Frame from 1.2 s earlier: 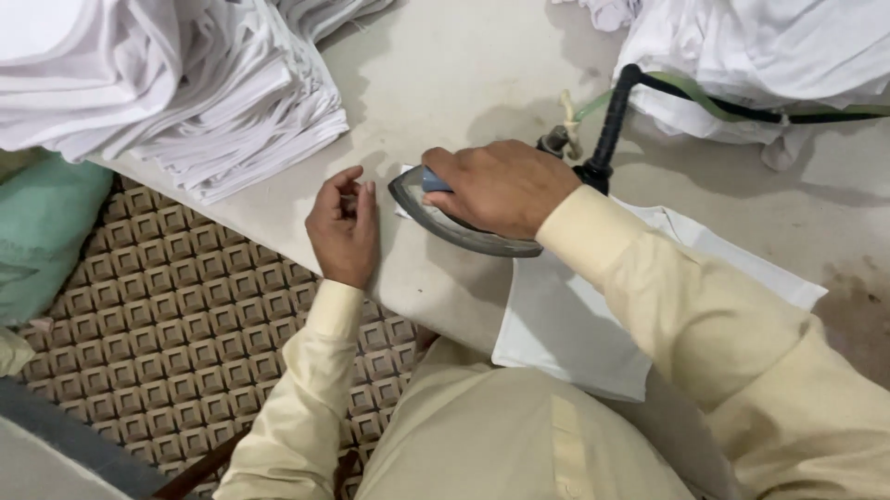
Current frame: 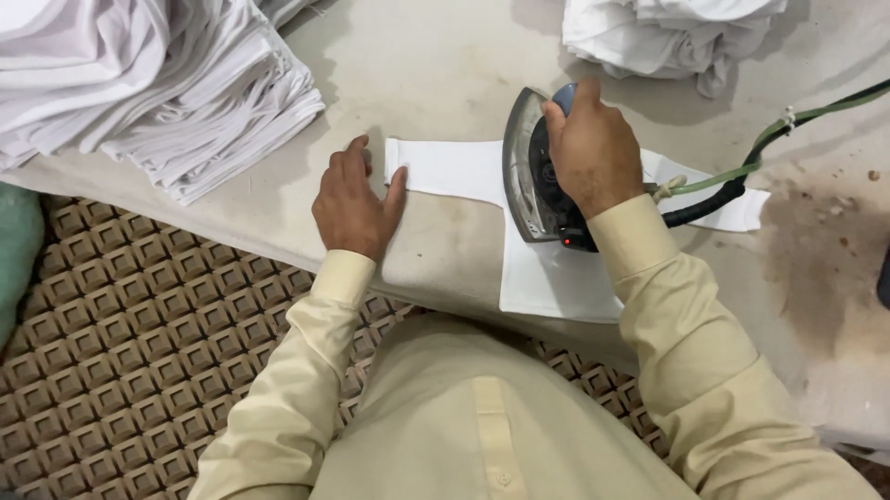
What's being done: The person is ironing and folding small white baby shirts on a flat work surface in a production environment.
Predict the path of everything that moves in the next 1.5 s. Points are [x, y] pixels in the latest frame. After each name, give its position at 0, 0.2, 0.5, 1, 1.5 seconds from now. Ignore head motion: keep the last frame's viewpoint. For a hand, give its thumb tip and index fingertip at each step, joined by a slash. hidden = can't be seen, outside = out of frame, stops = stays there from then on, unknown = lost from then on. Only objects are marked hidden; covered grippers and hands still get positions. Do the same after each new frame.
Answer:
steam iron with blue handle: [556, 169] [556, 170] [578, 297] [690, 210] [785, 253]
left hand: [401, 169]/[362, 140] [401, 170]/[364, 144] [400, 168]/[362, 143] [595, 265]/[567, 199] [593, 268]/[580, 199]
right hand: [547, 107]/[578, 106] [546, 107]/[578, 103] [544, 316]/[545, 290] [694, 149]/[730, 140] [799, 197]/[817, 205]

